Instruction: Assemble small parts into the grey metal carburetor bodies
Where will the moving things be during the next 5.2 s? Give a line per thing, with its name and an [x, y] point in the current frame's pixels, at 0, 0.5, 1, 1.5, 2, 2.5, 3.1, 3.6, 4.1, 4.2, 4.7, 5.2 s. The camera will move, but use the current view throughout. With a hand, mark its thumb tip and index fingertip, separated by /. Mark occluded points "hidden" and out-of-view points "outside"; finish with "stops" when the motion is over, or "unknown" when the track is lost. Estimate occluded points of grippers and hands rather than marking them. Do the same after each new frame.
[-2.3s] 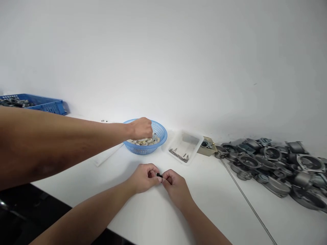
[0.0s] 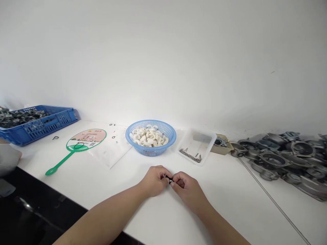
left hand: [167, 180]/[173, 179] [167, 178]/[171, 176] [167, 177]/[170, 176] [168, 179]/[172, 178] [169, 181]/[172, 179] [165, 184]/[173, 181] [165, 187]/[174, 181] [170, 189]/[176, 188] [168, 187]/[174, 186] [168, 187]/[174, 186] [169, 183]/[173, 183] [169, 179]/[170, 182]
right hand: [172, 182]/[174, 184] [172, 182]/[178, 187] [169, 190]/[167, 191] [169, 190]/[166, 191] [170, 190]/[166, 194] [170, 189]/[177, 197] [171, 191]/[183, 196] [171, 195]/[180, 200] [170, 194]/[174, 199] [170, 194]/[174, 199] [170, 193]/[171, 196] [170, 192]/[173, 198]

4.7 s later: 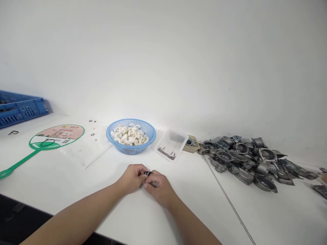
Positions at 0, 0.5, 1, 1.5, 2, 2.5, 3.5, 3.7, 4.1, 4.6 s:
left hand: [146, 177]/[149, 176] [146, 173]/[147, 176] [145, 169]/[144, 177] [144, 165]/[142, 174] [145, 166]/[141, 174] [143, 164]/[141, 172] [144, 172]/[146, 172] [144, 171]/[146, 171] [146, 172]/[147, 172] [146, 174]/[148, 174]
right hand: [146, 185]/[146, 188] [146, 184]/[148, 189] [146, 185]/[148, 190] [147, 184]/[148, 190] [147, 184]/[147, 189] [147, 184]/[146, 187] [147, 182]/[146, 184] [148, 177]/[150, 179] [150, 174]/[151, 165] [147, 175]/[148, 169]

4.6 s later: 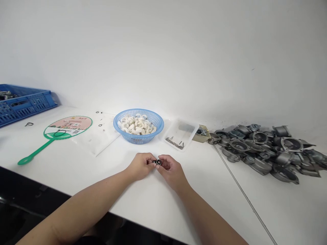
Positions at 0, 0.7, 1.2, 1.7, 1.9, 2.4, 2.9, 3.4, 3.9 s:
small black ring-shaped part: [158, 162] [158, 162] [158, 162] [158, 163] [158, 163] [159, 162] [153, 159] [150, 158] [150, 158]
grey metal carburetor body: hidden hidden hidden hidden hidden hidden [71, 121] [71, 121] [78, 119]
left hand: [156, 164]/[157, 164] [154, 165]/[157, 165] [155, 164]/[157, 165] [154, 165]/[157, 166] [155, 165]/[157, 166] [155, 164]/[159, 164] [153, 160]/[152, 160] [95, 125]/[90, 122] [88, 124]/[79, 118]
right hand: [157, 165]/[158, 158] [157, 166]/[156, 159] [157, 165]/[156, 158] [157, 166]/[157, 160] [157, 166]/[157, 160] [158, 164]/[159, 159] [158, 158]/[159, 151] [159, 156]/[160, 152] [161, 155]/[161, 152]

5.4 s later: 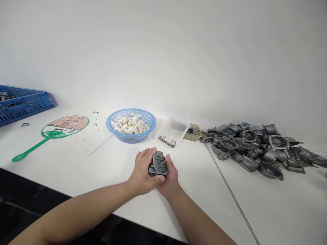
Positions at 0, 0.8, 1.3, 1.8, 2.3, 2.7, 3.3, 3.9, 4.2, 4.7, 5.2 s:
white horseshoe-shaped plastic float: hidden hidden [131, 137] [143, 156] [147, 155] [145, 159] [148, 165] [153, 164] [152, 163] [156, 166] [146, 156]
left hand: [164, 179]/[156, 151] [137, 132]/[139, 129] [134, 132]/[137, 122] [141, 159]/[145, 149] [150, 156]/[149, 150] [148, 157]/[147, 152] [142, 162]/[151, 160] [149, 169]/[155, 157] [150, 169]/[154, 162] [158, 171]/[158, 167] [146, 154]/[148, 157]

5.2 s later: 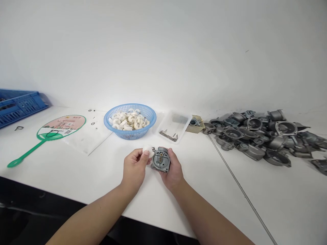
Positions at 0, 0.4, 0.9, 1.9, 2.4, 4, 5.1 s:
grey metal carburetor body: [161, 160] [161, 160] [160, 160] [160, 158] [158, 158] [163, 154] [151, 156]
white horseshoe-shaped plastic float: [148, 152] [152, 156] [154, 161] [154, 160] [156, 161] [162, 155] [151, 155]
left hand: [149, 151]/[151, 154] [152, 150]/[149, 146] [152, 156]/[156, 149] [159, 165]/[154, 150] [162, 167]/[155, 157] [169, 159]/[161, 149] [155, 162]/[159, 149]
right hand: [169, 146]/[161, 148] [169, 147]/[162, 149] [167, 147]/[161, 149] [167, 147]/[161, 149] [167, 148]/[160, 149] [168, 153]/[170, 146] [154, 152]/[153, 146]

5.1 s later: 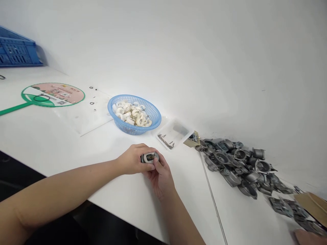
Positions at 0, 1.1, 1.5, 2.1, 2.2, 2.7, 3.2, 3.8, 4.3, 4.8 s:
white horseshoe-shaped plastic float: [150, 157] [150, 154] [150, 154] [149, 153] [149, 154] [149, 158] [147, 154] [147, 156] [145, 154] [143, 150]
left hand: [153, 166]/[160, 154] [150, 162]/[151, 150] [150, 162]/[153, 151] [149, 160]/[152, 152] [150, 161]/[152, 152] [149, 166]/[153, 156] [148, 160]/[149, 153] [149, 164]/[153, 152] [147, 160]/[150, 152] [148, 153]/[147, 149]
right hand: [155, 156]/[153, 149] [156, 154]/[153, 150] [158, 154]/[154, 149] [159, 155]/[154, 149] [162, 156]/[154, 149] [165, 160]/[155, 149] [159, 157]/[150, 148] [156, 159]/[153, 150] [155, 160]/[151, 151] [168, 156]/[159, 151]

